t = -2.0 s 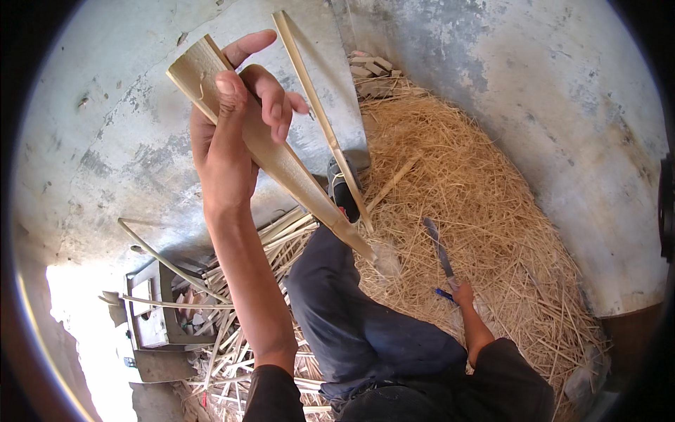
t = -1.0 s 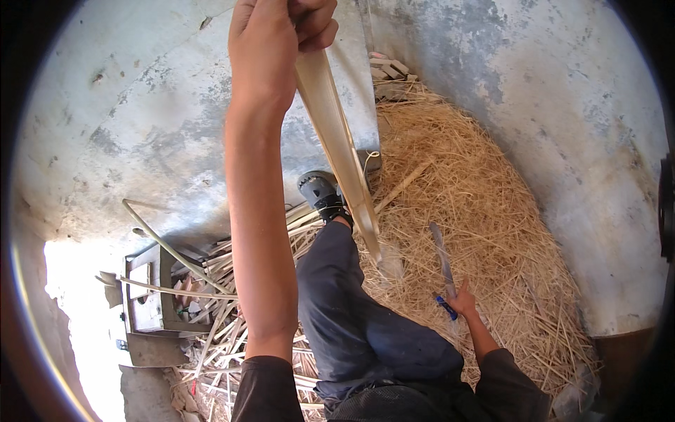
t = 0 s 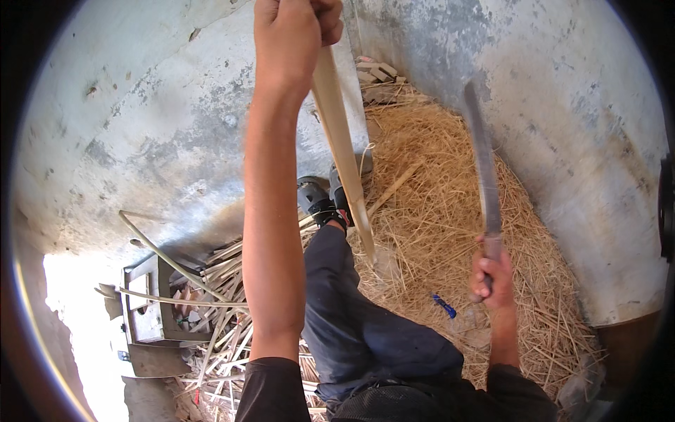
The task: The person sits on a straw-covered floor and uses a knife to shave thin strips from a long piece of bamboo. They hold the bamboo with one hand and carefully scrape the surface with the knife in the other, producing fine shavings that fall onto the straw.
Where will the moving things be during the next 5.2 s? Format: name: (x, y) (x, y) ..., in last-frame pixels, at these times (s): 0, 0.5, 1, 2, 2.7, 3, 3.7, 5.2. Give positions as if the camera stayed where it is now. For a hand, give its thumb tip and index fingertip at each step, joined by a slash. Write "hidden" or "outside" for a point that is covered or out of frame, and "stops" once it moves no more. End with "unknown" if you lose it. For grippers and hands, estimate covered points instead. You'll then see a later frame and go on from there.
wide bamboo slat: (340, 142) (349, 142) (346, 149) (334, 152) (324, 156) (308, 158) (312, 157) (306, 160)
machete: (488, 195) (388, 201) (382, 225) (378, 257) (378, 262) (381, 269) (386, 275) (400, 281)
left hand: outside outside outside outside outside (166, 11)/outside outside outside
right hand: (481, 259)/(476, 238) (390, 237)/(381, 239) (379, 251)/(381, 262) (379, 268)/(384, 277) (376, 274)/(380, 277) (384, 286)/(388, 288) (392, 296)/(400, 299) (439, 305)/(445, 299)

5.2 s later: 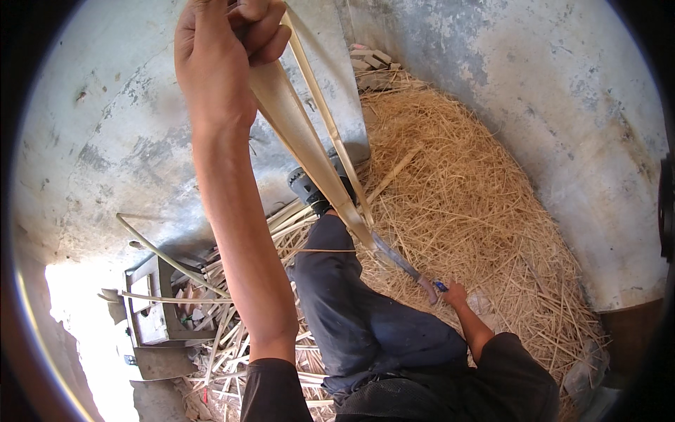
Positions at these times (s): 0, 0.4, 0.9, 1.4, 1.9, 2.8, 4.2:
wide bamboo slat: (304, 146) (327, 143) (338, 139) (384, 132) (461, 135) (420, 98) (339, 216)
blue utility knife: (442, 287) (440, 290) (457, 264) (409, 192) (455, 186) (457, 144) (470, 202)
curled thin bamboo sliver: (328, 251) (328, 251) (328, 251) (328, 251) (307, 245) hidden hidden
right hand: (443, 293)/(449, 286) (441, 299)/(444, 298) (460, 273)/(463, 277) (381, 209)/(379, 192) (426, 189)/(426, 178) (413, 148)/(412, 138) (457, 188)/(451, 171)

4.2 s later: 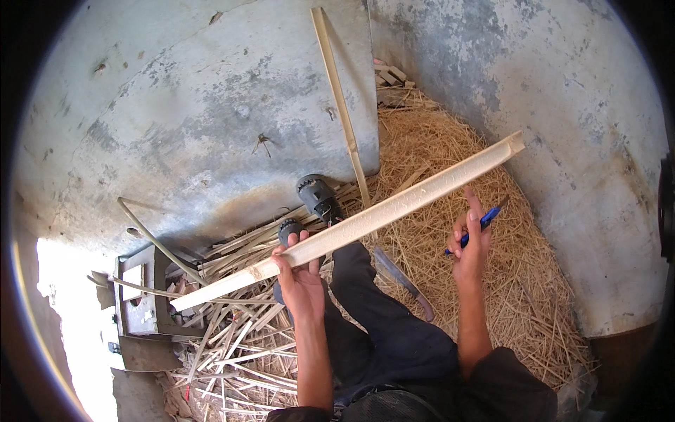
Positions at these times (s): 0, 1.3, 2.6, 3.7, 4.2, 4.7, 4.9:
wide bamboo slat: (353, 227) (373, 251) (374, 166) (373, 164) (378, 171) (384, 170) (393, 192)
blue utility knife: (481, 224) (482, 210) (452, 220) (371, 282) (382, 255) (425, 203) (470, 158)
left hand: (272, 259)/(283, 246) (318, 304)/(330, 287) (347, 303)/(333, 294) (359, 284)/(345, 279) (356, 285)/(346, 284) (356, 299)/(350, 301) (355, 309)/(356, 314)
right hand: (471, 209)/(465, 192) (475, 189)/(456, 186) (462, 212)/(438, 217) (369, 293)/(370, 263) (377, 268)/(383, 240) (419, 199)/(426, 185) (460, 169)/(459, 163)

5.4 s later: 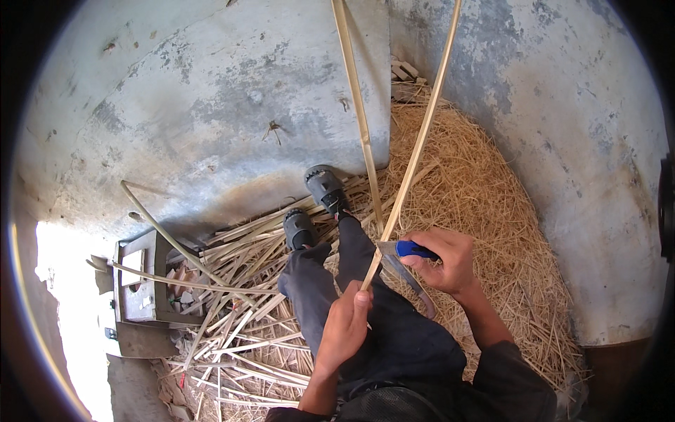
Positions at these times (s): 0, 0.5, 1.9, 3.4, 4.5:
wide bamboo slat: (412, 169) (422, 173) (420, 218) (445, 187) (408, 170)
blue utility knife: (409, 249) (428, 228) (483, 121) (486, 151) (392, 273)
left hand: (360, 288)/(371, 300) (368, 301)/(366, 308) (347, 337)/(359, 352) (375, 322)/(370, 323) (376, 281)/(378, 295)
right hand: (401, 258)/(408, 237) (417, 238)/(426, 219) (483, 119)/(478, 128) (472, 144)/(455, 150) (389, 288)/(402, 264)

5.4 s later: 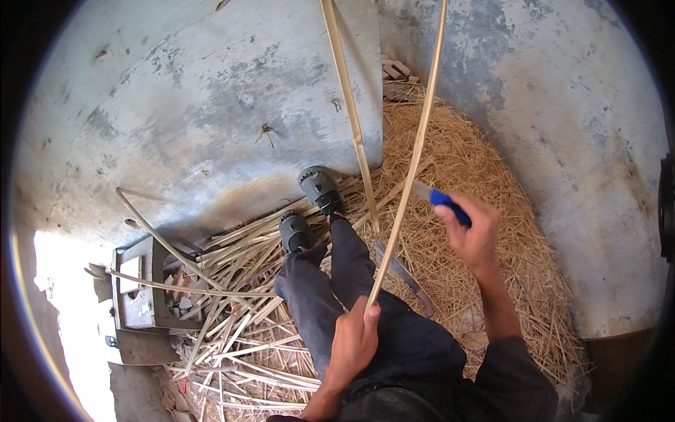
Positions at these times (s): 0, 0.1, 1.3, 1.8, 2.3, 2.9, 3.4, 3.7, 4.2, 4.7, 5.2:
wide bamboo slat: (411, 174) (417, 171) (411, 174) (404, 187) (395, 182) (401, 175) (405, 182) (399, 177) (401, 183) (396, 184) (402, 184)
blue utility knife: (443, 203) (450, 197) (414, 225) (418, 208) (410, 226) (409, 237) (402, 244) (401, 242) (401, 245) (406, 240) (407, 239)
thin bamboo sliver: hidden hidden hidden hidden hidden (386, 256) (376, 269) (376, 266) (380, 267) (384, 267) (375, 274)
left hand: (375, 301)/(371, 315) (374, 306)/(369, 319) (359, 319)/(363, 329) (352, 328)/(364, 338) (391, 287)/(388, 273) (352, 285)/(371, 295) (346, 295)/(370, 308) (347, 296)/(365, 307) (347, 298)/(365, 312) (347, 301)/(360, 306) (349, 306)/(365, 317)
right hand: (432, 213)/(443, 201) (439, 205)/(450, 195) (407, 234)/(421, 217) (409, 216)/(425, 203) (400, 238)/(418, 220) (400, 246)/(416, 228) (392, 253)/(409, 232) (392, 253)/(410, 232) (393, 254)/(410, 234) (398, 250)/(415, 231) (397, 247)/(415, 229)

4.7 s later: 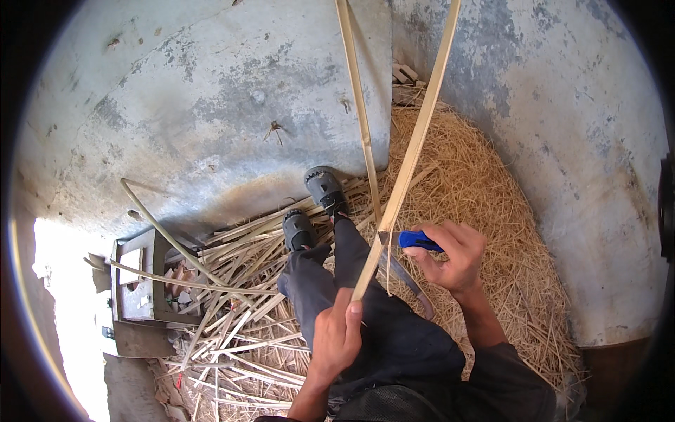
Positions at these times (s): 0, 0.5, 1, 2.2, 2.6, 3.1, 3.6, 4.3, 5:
wide bamboo slat: (403, 185) (409, 185) (411, 187) (352, 184) (394, 178) (400, 185) (398, 182) (355, 187) (308, 171)
blue utility knife: (412, 239) (413, 238) (417, 234) (427, 254) (417, 218) (399, 235) (403, 230) (500, 209) (514, 231)
thin bamboo sliver: (389, 266) (379, 273) hidden (354, 249) (381, 251) (379, 269) (387, 238) (454, 195) (508, 202)
left hand: (353, 299)/(364, 304) (354, 304)/(368, 316) (354, 306)/(374, 323) (330, 290)/(338, 295) (339, 288)/(333, 285) (357, 283)/(342, 275) (370, 272)/(356, 276) (306, 282)/(301, 284) (287, 295)/(288, 306)
right hand: (404, 249)/(421, 231) (403, 246)/(421, 229) (404, 242)/(421, 226) (409, 255)/(415, 242) (387, 224)/(385, 212) (381, 239)/(384, 240) (385, 244)/(387, 247) (493, 224)/(492, 221) (504, 231)/(505, 235)

